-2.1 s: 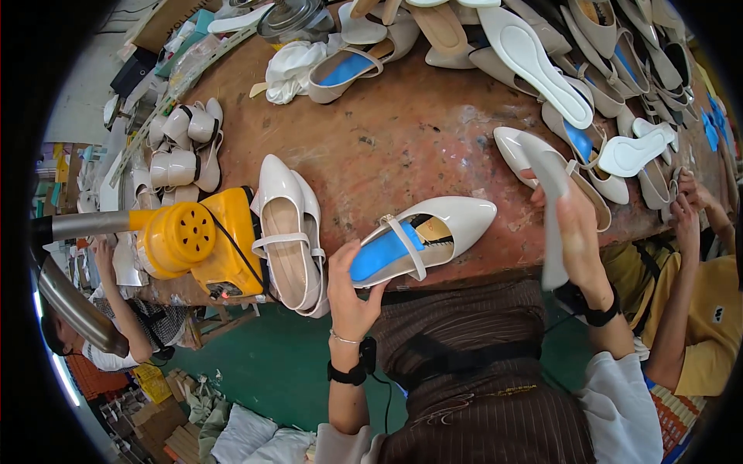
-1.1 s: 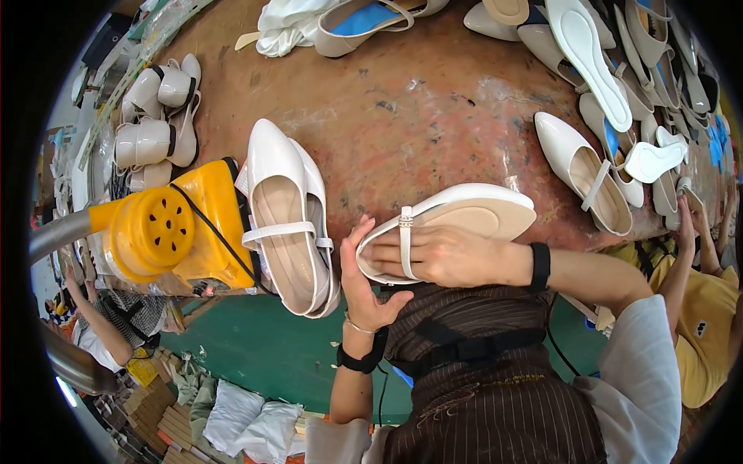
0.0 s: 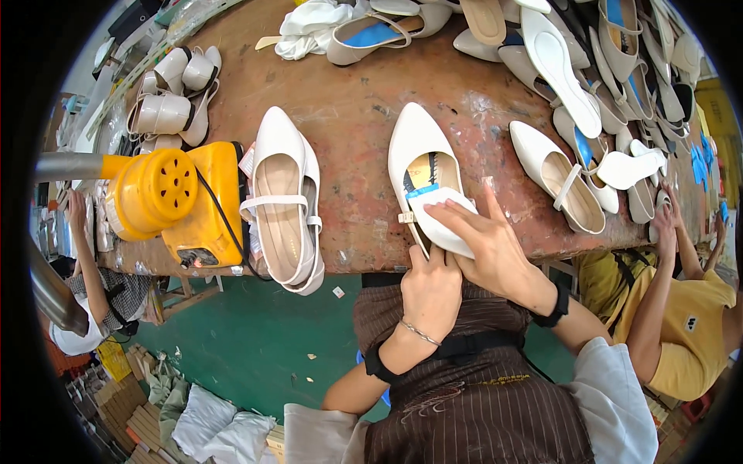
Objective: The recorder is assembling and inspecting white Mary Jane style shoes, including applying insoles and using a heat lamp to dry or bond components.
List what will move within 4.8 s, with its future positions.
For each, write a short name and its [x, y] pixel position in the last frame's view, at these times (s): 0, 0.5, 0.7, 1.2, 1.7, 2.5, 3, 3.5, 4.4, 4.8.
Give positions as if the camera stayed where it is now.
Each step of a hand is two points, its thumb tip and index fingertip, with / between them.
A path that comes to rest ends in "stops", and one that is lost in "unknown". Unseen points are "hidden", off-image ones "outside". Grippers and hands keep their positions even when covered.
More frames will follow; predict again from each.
white Mary Jane shoe: [425, 180] [421, 181] [426, 179] [423, 174] [416, 177] [268, 180] [284, 185] [314, 185] [170, 269] [161, 282]
beige and white insole: [441, 220] [424, 193] [427, 195] hidden hidden [269, 193] [284, 202] [316, 197] hidden hidden
stacked white Mary Jane shoes: [286, 200] [286, 200] [286, 200] [286, 200] [286, 200] [286, 200] [314, 229] [303, 213] [197, 295] [187, 309]
stacked white Mary Jane shoes: [557, 177] [557, 177] [557, 177] [557, 177] [557, 177] [571, 164] [561, 170] [538, 174] stops
left hand: [449, 275]/[444, 253] [450, 270]/[447, 244] [447, 275]/[445, 250] [446, 271]/[447, 258] [447, 268]/[449, 238] [293, 262]/[280, 269] [297, 259]/[244, 242] [304, 287]/[245, 251] [201, 389]/[191, 369] [203, 390]/[195, 373]
right hand: [459, 248]/[445, 224] [430, 190]/[420, 163] [428, 192]/[428, 151] [424, 188]/[428, 160] [413, 177]/[419, 174] [602, 197]/[601, 181] [604, 187]/[603, 173] [320, 241]/[313, 226] [172, 272]/[174, 297] [163, 286]/[165, 309]

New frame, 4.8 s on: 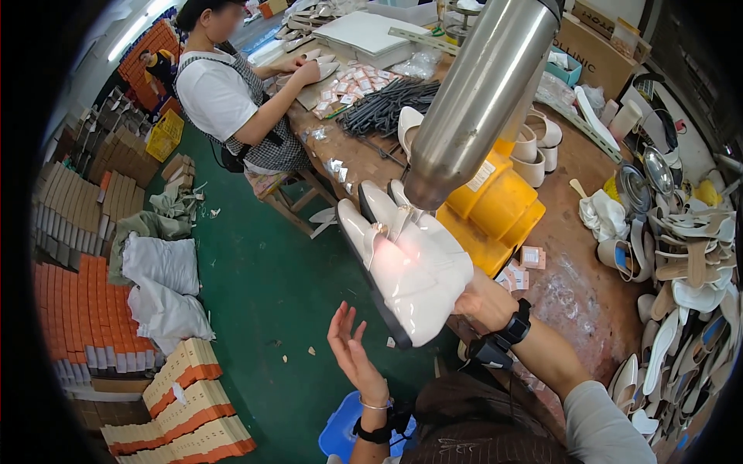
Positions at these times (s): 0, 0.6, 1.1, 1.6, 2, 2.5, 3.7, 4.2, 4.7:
white Mary Jane shoe: [439, 246] [394, 257] [372, 285] [371, 240] [350, 239] [341, 282] [554, 107] [587, 132] hidden
stacked white Mary Jane shoes: [397, 269] [364, 300] [409, 302] [406, 268] [384, 258] [373, 291] [538, 107] [577, 143] [577, 143]
stacked white Mary Jane shoes: [625, 383] [625, 383] [625, 383] [625, 383] [625, 383] [625, 383] [612, 397] [575, 333] [568, 335]
left hand: [349, 336]/[337, 309] [342, 365]/[368, 326] [369, 330]/[411, 311] [370, 280]/[422, 263] [355, 274]/[422, 247] [357, 311]/[416, 296] [539, 122]/[519, 90] [564, 373]/[559, 339] [404, 402]/[393, 395]
right hand: [435, 249]/[409, 258] [423, 314]/[413, 320] [517, 347]/[495, 330] [595, 334]/[592, 322] [595, 334]/[593, 322] [591, 340]/[591, 328] [610, 430]/[611, 422] [561, 378]/[562, 369] [562, 387]/[564, 379]

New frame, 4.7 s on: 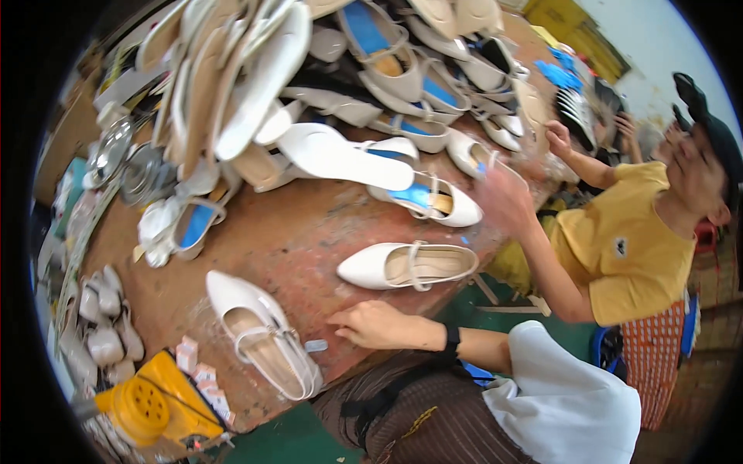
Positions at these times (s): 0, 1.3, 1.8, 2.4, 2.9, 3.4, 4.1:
left hand: [361, 439]/[355, 443] [353, 442]/[342, 446] outside outside stops
right hand: [340, 334]/[335, 322] [394, 387]/[393, 384] [443, 379]/[452, 371] stops

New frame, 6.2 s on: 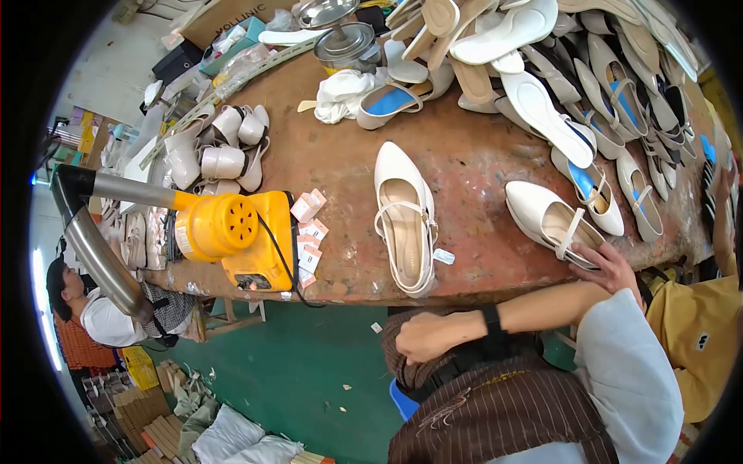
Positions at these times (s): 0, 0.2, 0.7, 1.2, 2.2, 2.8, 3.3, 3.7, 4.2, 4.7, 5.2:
stacked white Mary Jane shoes: [405, 218] [405, 218] [407, 218] [421, 246] [413, 233] [413, 233] [418, 229] [420, 232] [416, 213] [387, 200] [380, 182]
stacked white Mary Jane shoes: [555, 223] [555, 223] [552, 213] [516, 161] [432, 198] [421, 202] [427, 200] [419, 199] [402, 183] [370, 175] [359, 166]
left hand: [423, 414]/[421, 416] [420, 408]/[418, 410] [412, 228]/[385, 204] [419, 267]/[389, 241] [352, 252]/[319, 245] [355, 247]/[323, 237] [412, 263]/[397, 245] [422, 260]/[400, 243] [436, 245]/[397, 214] [396, 226]/[369, 207] [419, 231]/[364, 215]
right hand: [414, 366]/[423, 352] [496, 268]/[490, 264] [600, 232]/[597, 222] [549, 218]/[538, 211] [471, 248]/[460, 223] [473, 251]/[464, 237] [471, 253]/[463, 237] [466, 255]/[462, 231] [444, 251]/[441, 218] [417, 235]/[420, 202] [461, 271]/[451, 230]

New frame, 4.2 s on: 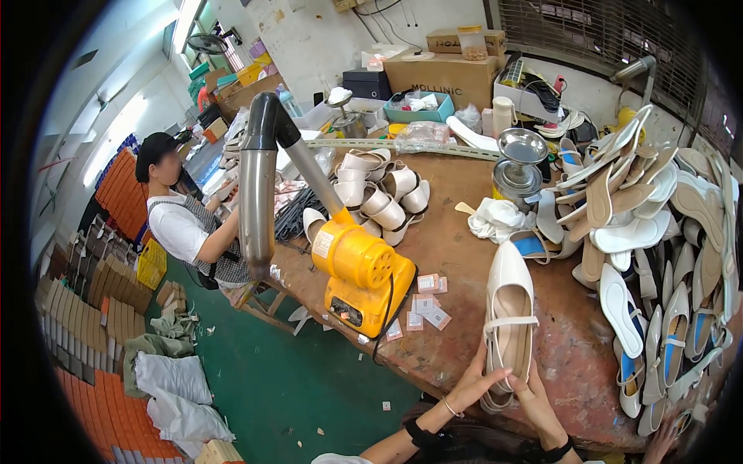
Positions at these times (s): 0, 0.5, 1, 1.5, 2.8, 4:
stacked white Mary Jane shoes: [504, 339] [488, 318] [495, 304] [495, 340] stops
stacked white Mary Jane shoes: [511, 313] [491, 295] [493, 287] [494, 296] stops
left hand: [510, 368]/[491, 332] [488, 341]/[472, 316] [504, 353]/[474, 321] [444, 444]/[420, 424] [383, 430]/[374, 420] [236, 402]/[248, 404]
right hand: [513, 374]/[520, 351] [500, 355]/[510, 332] [506, 397]/[517, 363] [509, 384]/[518, 350] [341, 442]/[347, 436] [232, 265]/[244, 268]

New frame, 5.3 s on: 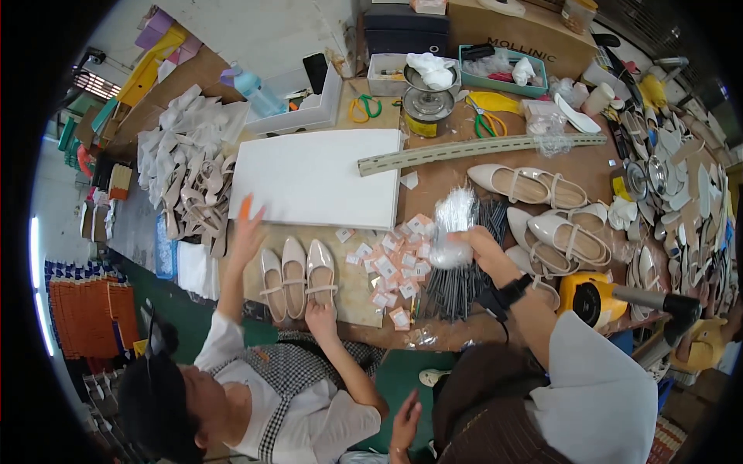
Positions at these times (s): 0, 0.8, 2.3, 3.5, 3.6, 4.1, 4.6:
clear bag of plastic tag fasteners: [453, 230] outside outside outside outside outside outside
left hand: [421, 408]/[413, 390] outside/[413, 432] outside outside/[427, 460] outside/[424, 460] outside/[422, 461] outside/[426, 452]
right hand: [453, 237]/[452, 234] outside outside outside outside outside outside

